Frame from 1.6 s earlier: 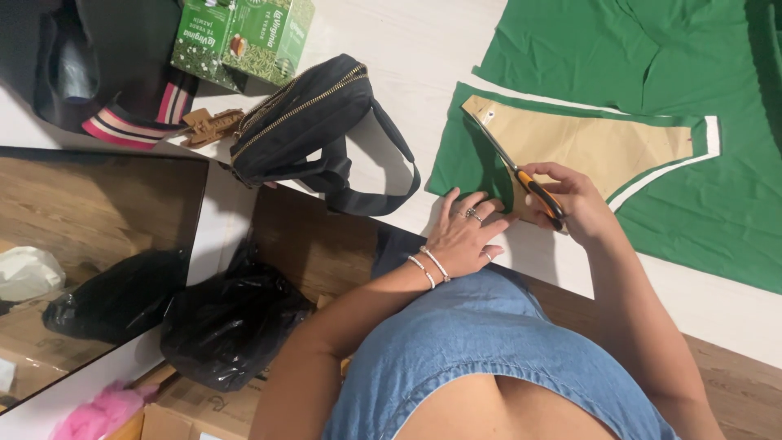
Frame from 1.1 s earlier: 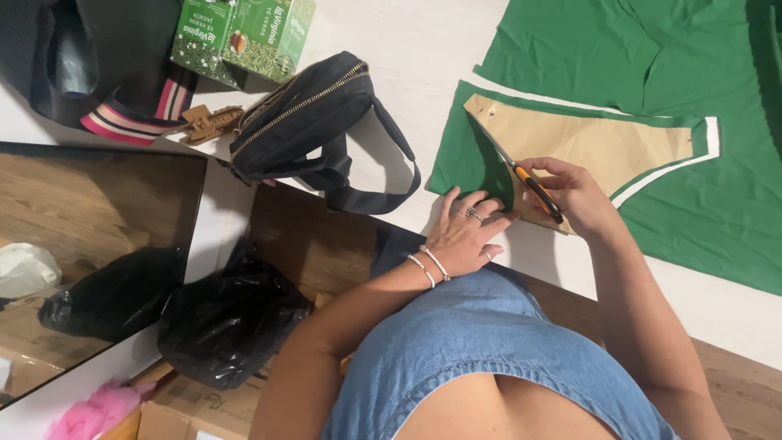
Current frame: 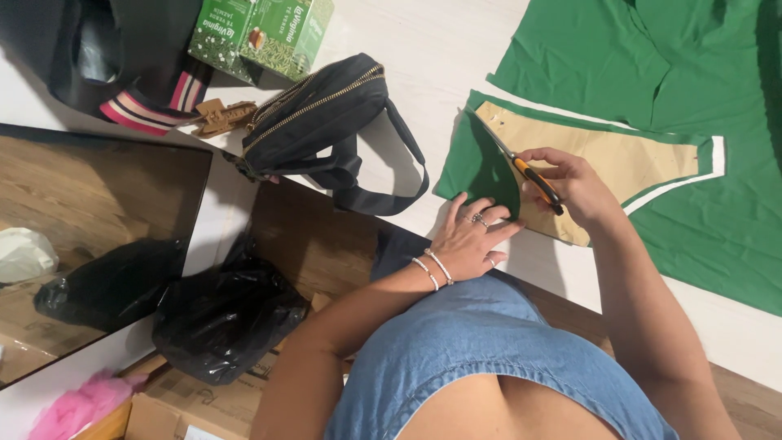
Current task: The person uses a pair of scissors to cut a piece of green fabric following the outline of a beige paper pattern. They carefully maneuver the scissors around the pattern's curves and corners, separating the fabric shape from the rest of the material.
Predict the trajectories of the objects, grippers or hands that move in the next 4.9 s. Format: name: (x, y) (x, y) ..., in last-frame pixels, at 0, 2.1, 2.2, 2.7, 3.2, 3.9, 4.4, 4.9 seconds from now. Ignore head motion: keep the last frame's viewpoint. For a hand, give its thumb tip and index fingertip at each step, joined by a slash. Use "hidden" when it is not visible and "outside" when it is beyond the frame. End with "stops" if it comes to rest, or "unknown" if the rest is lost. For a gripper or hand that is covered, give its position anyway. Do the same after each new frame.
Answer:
orange-handled scissors: (520, 165) outside (740, 344) (534, 266) (500, 255) (470, 215) (441, 139) (429, 112)
wedge-shaped green fabric offcut: (472, 166) hidden (370, 8) outside stops
left hand: (502, 257)/(519, 226) (420, 33)/(425, 31) (411, 37)/(428, 17) (479, 165)/(496, 125) (479, 160)/(489, 114) (449, 26)/(469, 28) (473, 40)/(483, 46) (474, 57)/(475, 63)
right hand: (527, 189)/(519, 162) (767, 392)/(755, 384) (711, 383)/(728, 348) (526, 303)/(535, 266) (486, 289)/(504, 254) (469, 239)/(466, 218) (434, 153)/(444, 147) (405, 118)/(428, 122)

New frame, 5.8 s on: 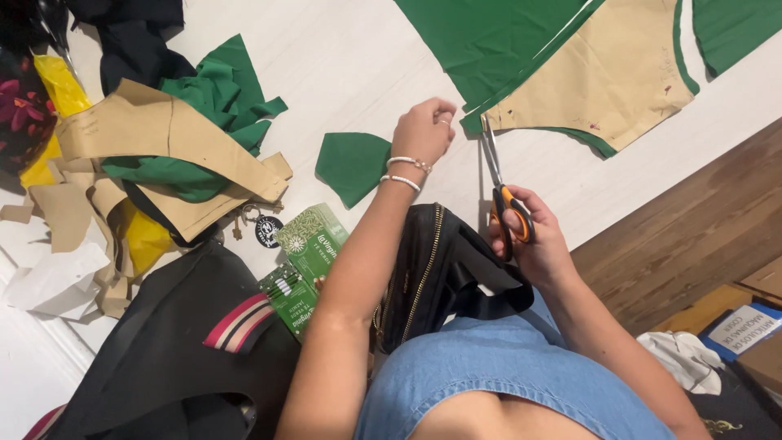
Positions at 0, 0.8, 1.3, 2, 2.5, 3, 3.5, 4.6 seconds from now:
orange-handled scissors: (500, 189) (486, 183) (485, 182) (486, 181) (483, 191) (588, 249) (714, 267) outside
beige paper pattern pinned to green fabric: (611, 76) (611, 76) (611, 76) (611, 76) (611, 76) (611, 76) (604, 77) (536, 130)
tiny triangular green fabric scrap: hidden (466, 115) (464, 113) (465, 112) (429, 107) (394, 102) stops
left hand: (450, 119)/(462, 117) (463, 125)/(467, 131) (462, 124)/(465, 131) (467, 126)/(469, 130) (437, 121)/(439, 119) (448, 137)/(481, 119) (488, 130)/(533, 109) (648, 99)/(656, 77)
right hand: (506, 212)/(506, 191) (482, 212)/(491, 185) (477, 212)/(487, 184) (478, 209)/(487, 183) (480, 228)/(488, 194) (584, 292)/(590, 248) (700, 303)/(713, 268) outside

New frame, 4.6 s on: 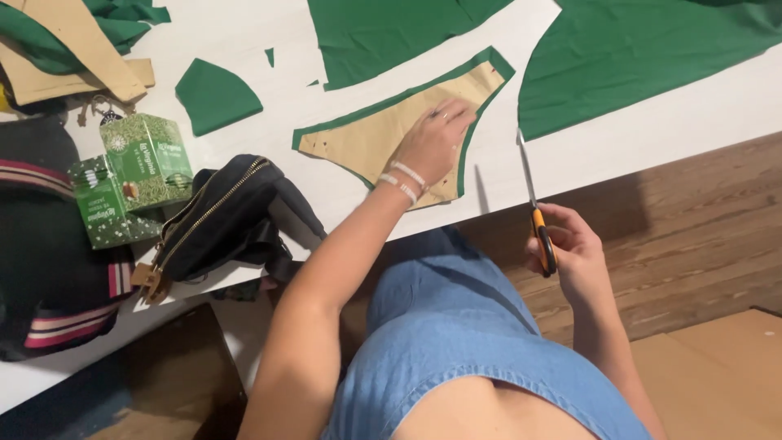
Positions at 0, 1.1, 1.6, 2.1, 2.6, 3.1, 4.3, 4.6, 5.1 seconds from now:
orange-handled scissors: (535, 208) (490, 210) (516, 193) (503, 207) (497, 169) (497, 131) (578, 191) (549, 192) (544, 213)
beige paper pattern pinned to green fabric: (401, 137) (417, 141) (426, 129) (426, 146) (425, 143) (426, 143) (414, 128) (414, 128) (414, 135)
left hand: (461, 132)/(473, 116) (446, 107)/(467, 80) (473, 73)/(498, 36) (473, 83)/(499, 48) (480, 57)/(483, 55) (482, 55)/(500, 47) (312, 28)/(309, 7) (315, 95)/(322, 86) (448, 137)/(452, 104)
right hand: (527, 245)/(538, 207) (487, 236)/(494, 215) (499, 223)/(518, 198) (485, 236)/(507, 210) (475, 197)/(498, 168) (495, 162)/(504, 134) (551, 210)/(578, 194) (527, 216)/(549, 196) (524, 236)/(547, 212)

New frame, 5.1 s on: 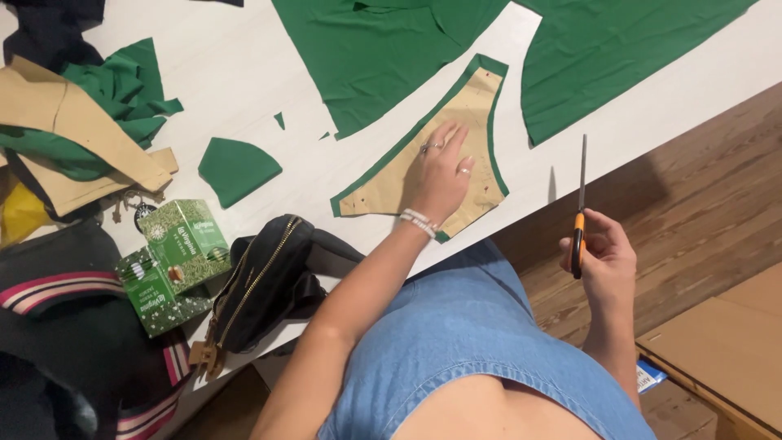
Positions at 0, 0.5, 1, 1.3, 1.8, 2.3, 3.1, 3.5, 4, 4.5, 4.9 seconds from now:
orange-handled scissors: (580, 214) (555, 192) (612, 97) (611, 79) (587, 76) (577, 69) (576, 69) (573, 68) (562, 80) stops
beige paper pattern pinned to green fabric: (434, 165) (407, 163) (406, 165) (428, 178) stops
left hand: (469, 161)/(466, 129) (448, 184)/(457, 143) (472, 167)/(473, 152) (537, 171)/(520, 163) (539, 142)/(527, 135) (529, 138)/(525, 132) (516, 117)/(515, 117) (519, 117)/(523, 115) stops
right hand: (566, 240)/(583, 212) (555, 226)/(559, 190) (646, 110)/(623, 102) (642, 62)/(610, 74) (615, 64)/(578, 70) (612, 61)/(571, 68) (614, 59)/(570, 67) (609, 55)/(567, 65) (597, 65)/(556, 77) stops

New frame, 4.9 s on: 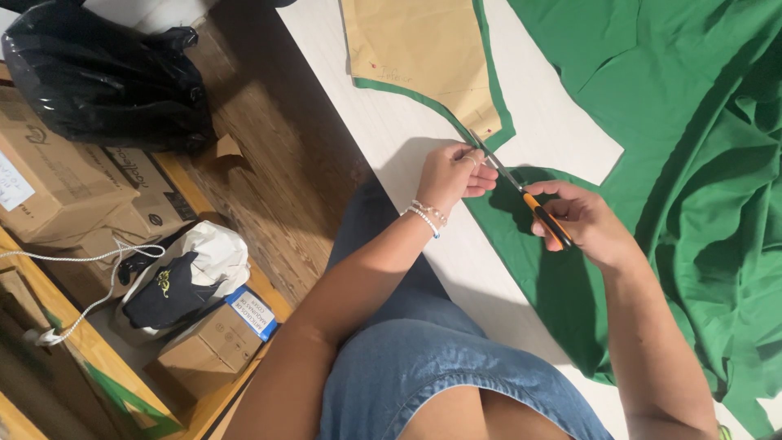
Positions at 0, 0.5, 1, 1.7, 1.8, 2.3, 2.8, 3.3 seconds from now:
orange-handled scissors: (525, 194) (537, 208) (535, 210) (533, 209) (533, 208) (568, 201) (599, 180) (599, 180)
left hand: (482, 153)/(487, 159) (480, 153)/(486, 162) (481, 156)/(486, 164) (480, 157)/(486, 165) (479, 156)/(485, 163) (476, 160)/(482, 166) (442, 124)/(459, 118) (439, 116)/(456, 123)
right hand: (536, 231)/(529, 192) (550, 242)/(537, 207) (551, 242)/(536, 209) (543, 242)/(534, 204) (545, 242)/(536, 204) (584, 231)/(582, 202) (528, 175)/(529, 167) (491, 141)/(497, 148)

